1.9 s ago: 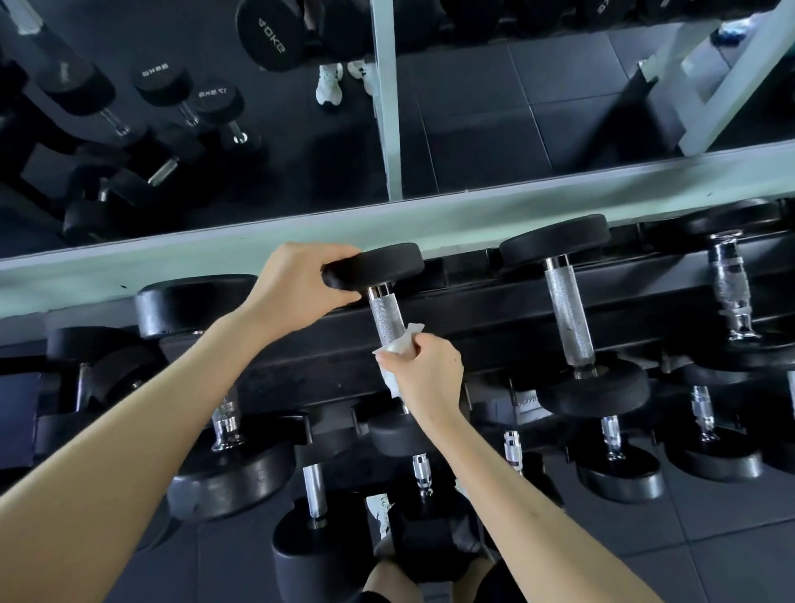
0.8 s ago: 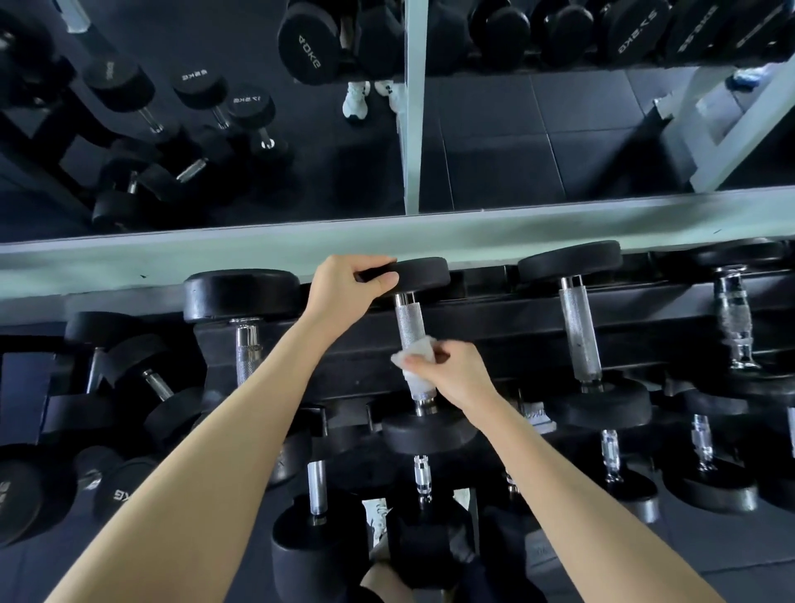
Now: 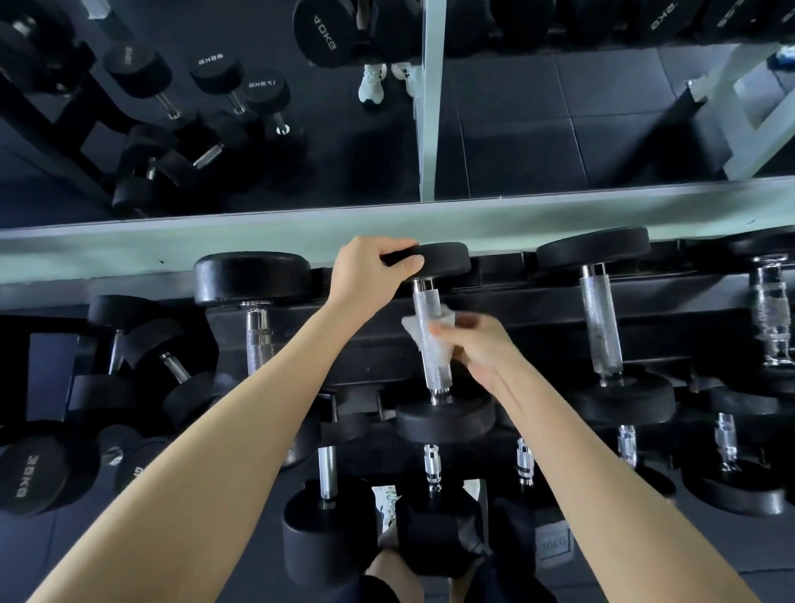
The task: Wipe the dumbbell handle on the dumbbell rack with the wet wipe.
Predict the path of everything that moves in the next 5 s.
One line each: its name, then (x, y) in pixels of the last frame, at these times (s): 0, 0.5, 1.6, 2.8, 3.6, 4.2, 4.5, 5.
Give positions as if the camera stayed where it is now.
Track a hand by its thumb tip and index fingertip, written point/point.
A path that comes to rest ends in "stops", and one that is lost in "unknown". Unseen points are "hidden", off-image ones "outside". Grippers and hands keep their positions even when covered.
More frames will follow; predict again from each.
white wet wipe: (427, 332) (423, 326) (334, 374) (263, 348) (249, 322) (254, 366) (265, 392) (253, 390)
left hand: (418, 255)/(414, 237) (421, 255)/(415, 237) (222, 294)/(224, 276) (228, 272)/(238, 248) stops
right hand: (424, 332)/(425, 324) (417, 318)/(420, 319) (336, 362)/(340, 355) (255, 339)/(264, 343) (251, 302)/(255, 324) (251, 358)/(258, 360) (258, 409)/(274, 407) (256, 410)/(258, 396)

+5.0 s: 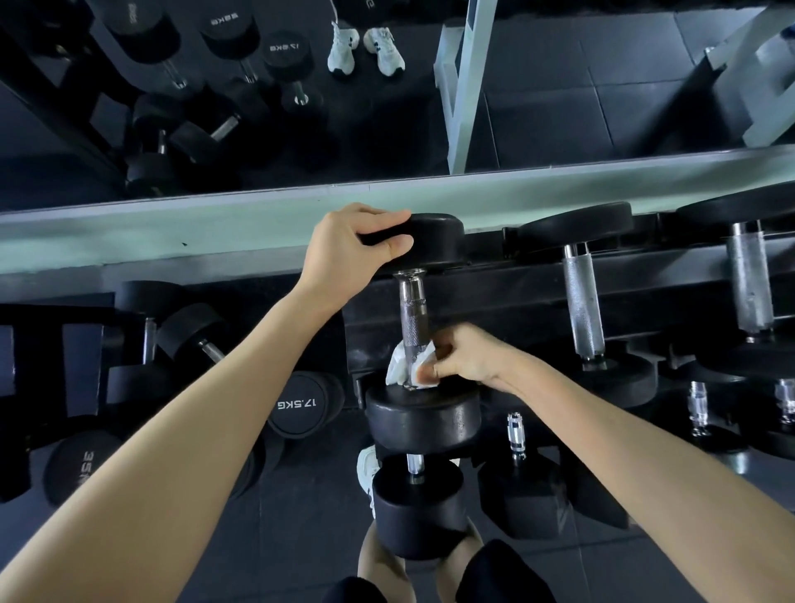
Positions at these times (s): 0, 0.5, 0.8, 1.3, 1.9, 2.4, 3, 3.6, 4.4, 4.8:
white wet wipe: (409, 364) (427, 352) (405, 341) (416, 342) (415, 323) (413, 294) (402, 290) (419, 361) (418, 342) (404, 290)
left hand: (409, 238)/(409, 208) (415, 238)/(415, 200) (441, 275)/(443, 200) (398, 266)/(410, 217) (378, 274)/(387, 214) (392, 232)/(393, 206) (392, 233)/(395, 210) stops
right hand: (415, 384)/(416, 370) (414, 359)/(419, 363) (400, 339)/(417, 353) (401, 335)/(408, 330) (396, 320)/(410, 329) (413, 284)/(419, 278) (411, 277)/(407, 281) (404, 361)/(420, 355) (404, 331)/(414, 329) (411, 275)/(401, 280)

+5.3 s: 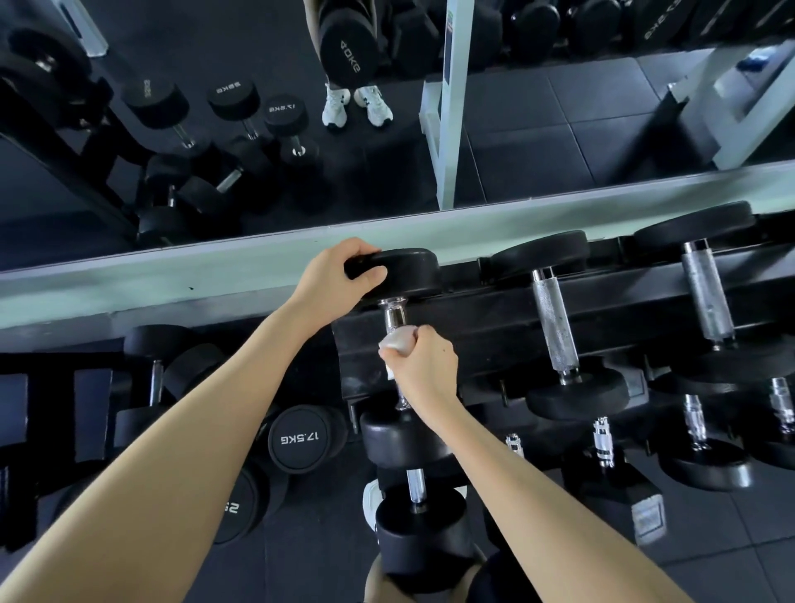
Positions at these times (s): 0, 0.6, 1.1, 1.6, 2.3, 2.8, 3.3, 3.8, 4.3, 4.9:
white wet wipe: (397, 344) (400, 383) (425, 376) (489, 526) (433, 492) (412, 452) (419, 486) (420, 482) (414, 458) (412, 457)
left hand: (381, 266)/(380, 250) (378, 267)/(379, 250) (376, 266)/(373, 243) (311, 447)/(316, 426) (397, 454)/(393, 431) (403, 449)/(407, 427) (418, 432)/(423, 411) (414, 427)/(420, 409) stops
right hand: (388, 340)/(406, 339) (398, 398)/(390, 380) (423, 374)/(430, 392) (493, 516)/(503, 506) (439, 482)/(442, 506) (410, 450)/(410, 454) (409, 485)/(424, 482) (405, 467)/(420, 471) (403, 462)/(412, 455) (419, 446)/(416, 448)

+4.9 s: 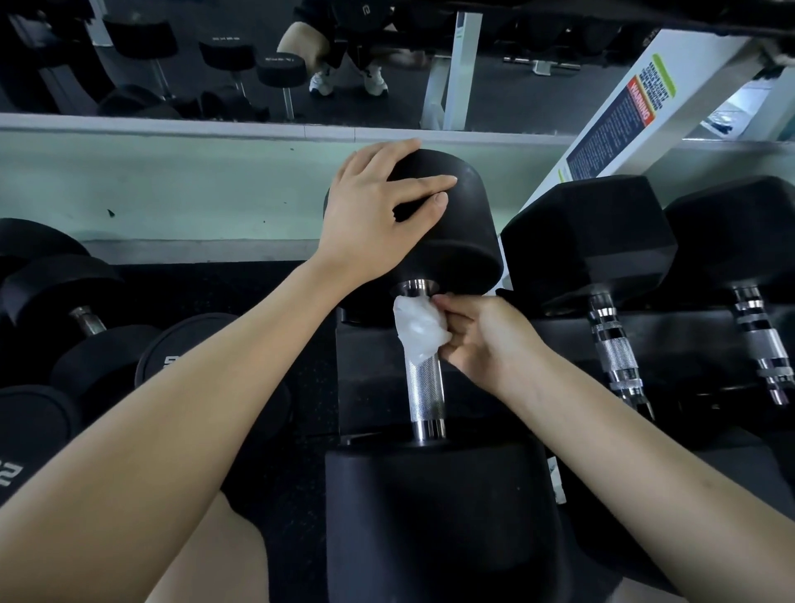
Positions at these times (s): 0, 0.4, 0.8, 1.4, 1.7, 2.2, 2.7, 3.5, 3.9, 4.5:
white wet wipe: (420, 327) (415, 327) (415, 313) (430, 401) (432, 382) (456, 302) (416, 338) (415, 345) (415, 327) (416, 355)
left hand: (439, 187)/(450, 177) (439, 189)/(451, 179) (438, 188)/(450, 178) (438, 187)/(450, 177) (438, 187)/(450, 176) (367, 239)/(379, 237) (424, 333)/(403, 366) (425, 313)/(417, 336) (429, 311)/(415, 341) (448, 359)/(411, 352)
right hand: (435, 306)/(430, 301) (403, 315)/(418, 336) (393, 307)/(419, 311) (409, 431)/(430, 411) (412, 384)/(418, 373) (431, 298)/(467, 286) (427, 343)/(426, 340) (470, 353)/(463, 373) (464, 352)/(459, 376) (467, 355)/(457, 379)

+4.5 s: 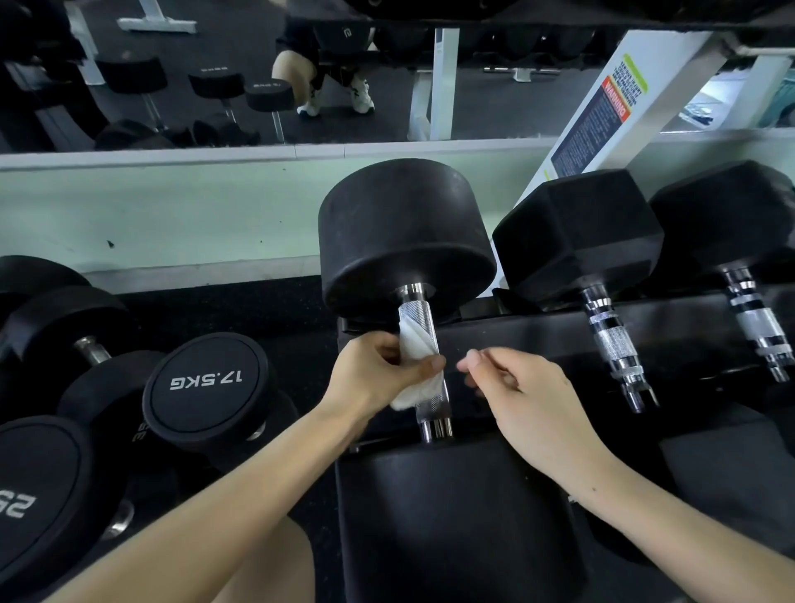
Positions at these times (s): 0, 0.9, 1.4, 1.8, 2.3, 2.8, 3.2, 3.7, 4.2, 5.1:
white wet wipe: (419, 358) (421, 364) (420, 363) (411, 331) (422, 371) (435, 414) (430, 422) (420, 388) (406, 315) (513, 351)
left hand: (449, 359)/(414, 356) (429, 376)/(416, 353) (413, 331)/(401, 342) (406, 301)/(398, 311) (433, 348)/(420, 378) (453, 407)/(407, 419) (452, 413)/(427, 424) (432, 362)/(414, 387) (427, 307)/(417, 339) (506, 332)/(497, 325)
right hand: (468, 353)/(460, 377) (458, 376)/(455, 358) (428, 357)/(445, 378) (410, 300)/(427, 321) (459, 384)/(467, 408) (483, 387)/(469, 399) (488, 391)/(471, 396) (498, 396)/(473, 393) (500, 397)/(472, 397) (530, 324)/(517, 334)

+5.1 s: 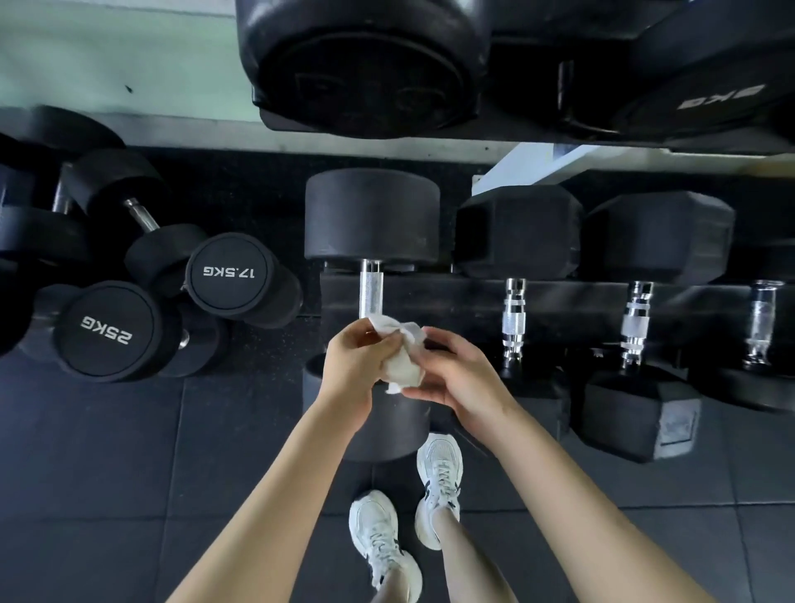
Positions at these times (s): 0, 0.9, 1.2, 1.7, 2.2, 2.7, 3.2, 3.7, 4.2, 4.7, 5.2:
white wet wipe: (400, 352) (513, 303) (506, 316) (508, 327) (507, 310) (513, 330) (511, 311) (503, 298) (501, 304) (505, 349) (535, 312)
left hand: (401, 339)/(399, 330) (485, 292)/(490, 284) (512, 230)/(480, 207) (516, 253)/(478, 212) (513, 253)/(476, 212) (512, 253)/(476, 212) (514, 252)/(479, 211) (516, 253)/(479, 212) (518, 251)/(484, 212) (519, 250)/(480, 211) (494, 265)/(478, 250)
right hand: (407, 346)/(413, 335) (524, 294)/(528, 312) (509, 305)/(517, 316) (506, 321)/(518, 334) (502, 305)/(512, 314) (512, 339)/(541, 335) (509, 289)/(520, 310) (504, 288)/(516, 303) (499, 292)/(499, 299) (502, 362)/(502, 348) (521, 317)/(530, 308)

